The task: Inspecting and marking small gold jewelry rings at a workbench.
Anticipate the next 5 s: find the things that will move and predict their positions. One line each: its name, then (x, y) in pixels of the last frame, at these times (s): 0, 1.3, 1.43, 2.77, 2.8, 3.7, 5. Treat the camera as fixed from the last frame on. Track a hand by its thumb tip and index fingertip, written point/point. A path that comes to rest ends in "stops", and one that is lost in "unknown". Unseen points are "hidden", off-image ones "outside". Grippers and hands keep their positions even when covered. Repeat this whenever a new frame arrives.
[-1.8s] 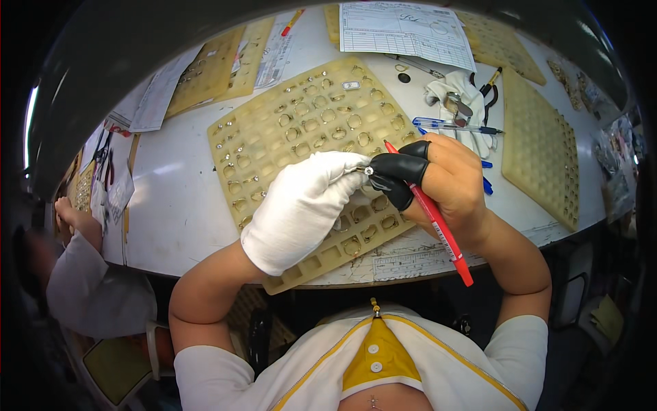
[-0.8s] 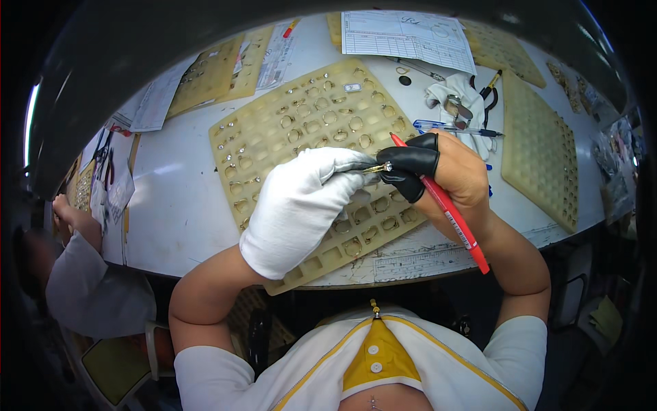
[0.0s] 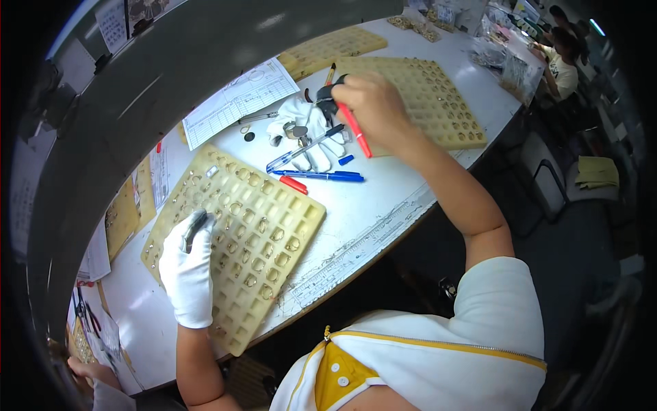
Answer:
red marker pen: (351, 122) (292, 152) (281, 186) (305, 227) (304, 228) (302, 228) (297, 222)
left hand: (206, 228)/(198, 217) (180, 221)/(176, 215) (176, 221)/(173, 217) (254, 246)/(249, 242) (254, 245)/(250, 242) (255, 245)/(257, 243) (235, 248)/(256, 259)
right hand: (344, 103)/(343, 104) (273, 140)/(270, 133) (264, 171)/(254, 166) (275, 228)/(258, 221) (273, 228)/(261, 222) (275, 229)/(241, 225) (260, 235)/(238, 226)

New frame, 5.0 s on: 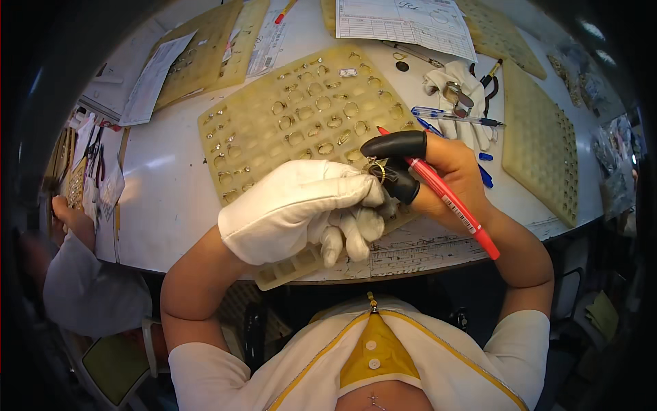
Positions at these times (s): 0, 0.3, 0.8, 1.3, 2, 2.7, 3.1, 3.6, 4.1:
gold ring with stone: (377, 172) (377, 173) (377, 174) (381, 161) (368, 163) stops
left hand: (363, 178)/(372, 203) (365, 180)/(375, 205) (362, 183)/(384, 207) (377, 184)/(370, 170) (364, 170)/(374, 190) (366, 174)/(361, 179) (372, 185)/(357, 179) (358, 170)/(372, 185) (359, 172)/(371, 197)
right hand: (388, 178)/(372, 153) (385, 177)/(372, 157) (381, 177)/(371, 157) (405, 169)/(395, 147) (391, 176)/(377, 153) (395, 173)/(379, 154) (389, 181)/(366, 165) (380, 188)/(374, 163) (377, 191)/(373, 166)

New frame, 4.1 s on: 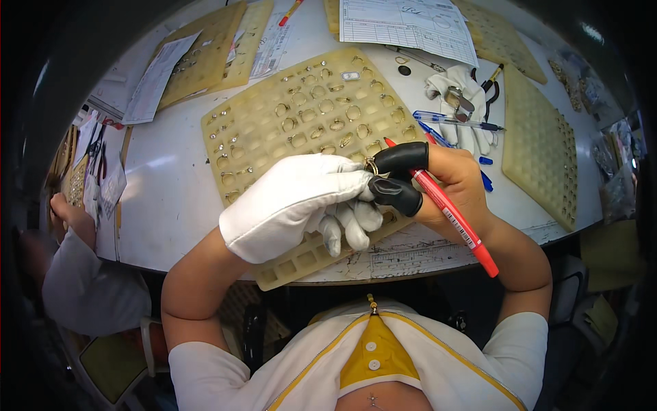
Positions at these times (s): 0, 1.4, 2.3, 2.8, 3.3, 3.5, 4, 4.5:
red marker pen: (445, 207) (444, 209) (431, 200) (428, 202) (446, 180) (533, 148) (554, 137) (538, 134)
left hand: (362, 174)/(373, 199) (366, 176)/(376, 192) (348, 164)/(359, 145) (354, 166)/(361, 147) (337, 155)/(340, 129) (299, 102)/(295, 83) (236, 76)/(237, 63) (225, 72)/(226, 62)
right hand: (379, 193)/(375, 169) (384, 191)/(379, 169) (405, 172)/(389, 150) (404, 172)/(389, 148) (429, 151)/(443, 147) (525, 127)/(536, 134) (555, 139)/(558, 134) (546, 137)/(547, 134)

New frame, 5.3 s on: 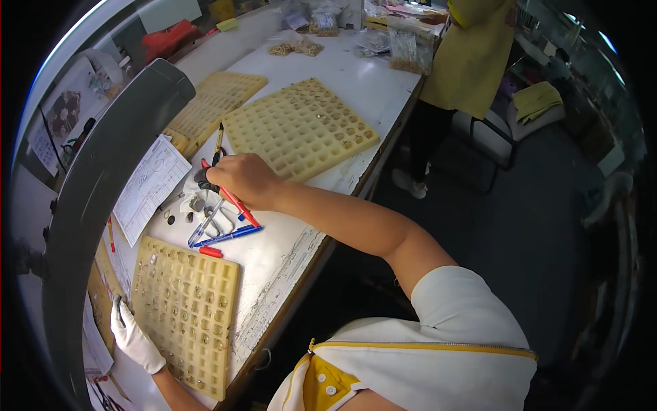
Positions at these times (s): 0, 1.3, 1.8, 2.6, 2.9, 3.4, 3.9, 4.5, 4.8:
red marker pen: (233, 197) (243, 187) (209, 231) (208, 265) (215, 267) (223, 277) (219, 279) (222, 286) (228, 284)
gold ring with stone: hidden hidden hidden (163, 294) (175, 292) (187, 301) (188, 307) stops
left hand: (121, 306)/(115, 297) (118, 304)/(110, 289) (148, 315)/(150, 304) (167, 316)/(162, 305) (175, 312)/(161, 300) (185, 312)/(198, 312) (185, 316)/(200, 317) (197, 315)/(200, 319) (186, 316)/(198, 313)
right hand: (219, 187)/(222, 183) (222, 181)/(205, 178) (198, 225)/(175, 228) (182, 285)/(178, 279) (196, 290)/(187, 287) (203, 297)/(194, 294) (199, 299)/(189, 297) (206, 306)/(191, 305) (214, 303)/(193, 303)

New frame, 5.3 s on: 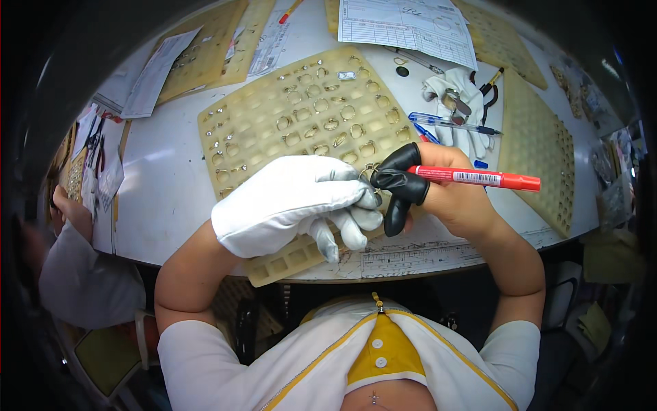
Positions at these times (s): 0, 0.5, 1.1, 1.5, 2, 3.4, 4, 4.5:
red marker pen: (464, 177) (420, 217) (425, 219) (424, 221) (425, 220) (419, 228) (425, 222) (442, 211)
left hand: (361, 185)/(362, 202) (370, 200)/(369, 205) (372, 200)/(366, 194) (370, 201)/(366, 199) (371, 197)/(366, 198) (372, 204)/(350, 190) (353, 187)/(346, 179) (351, 182)/(347, 173)
right hand: (391, 182)/(379, 185) (393, 200)/(372, 170) (390, 195)/(369, 165) (387, 193)/(369, 168) (393, 195)/(371, 166) (388, 204)/(373, 175) (395, 201)/(373, 165) (390, 192)/(369, 166)

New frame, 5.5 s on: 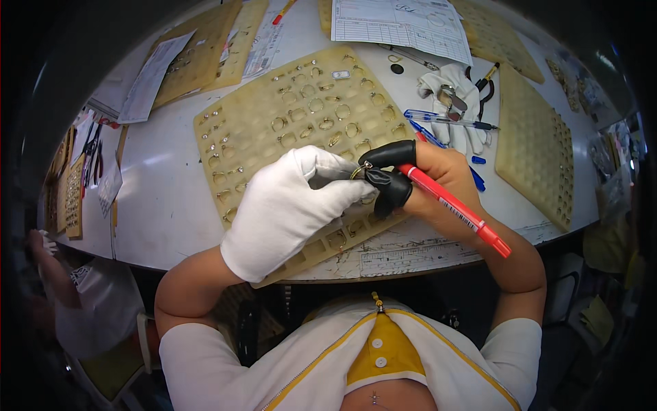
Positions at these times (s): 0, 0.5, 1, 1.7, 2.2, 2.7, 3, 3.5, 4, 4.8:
red marker pen: (447, 202) (449, 197) (446, 199) (432, 223) (420, 214) (434, 209) (431, 209) (403, 208) (501, 162) (569, 157)
gold ring with stone: (360, 172) (362, 177) (361, 181) (370, 168) (367, 172) (373, 165) (374, 166) (343, 163) hidden hidden
left hand: (363, 185)/(352, 180) (379, 188)/(364, 190) (376, 204)/(357, 198) (349, 183)/(351, 152) (341, 179)/(350, 167) (343, 178)/(354, 157) (343, 182)/(355, 156) (337, 170)/(341, 153) (324, 158)/(325, 139) (254, 76)/(249, 70)
right hand: (379, 185)/(365, 165) (379, 185)/(361, 174) (375, 188)/(357, 178) (399, 189)/(387, 163) (398, 187)/(384, 163) (399, 187)/(378, 159) (396, 186)/(375, 159) (377, 183)/(361, 156) (504, 135)/(509, 140) (573, 143)/(570, 144)

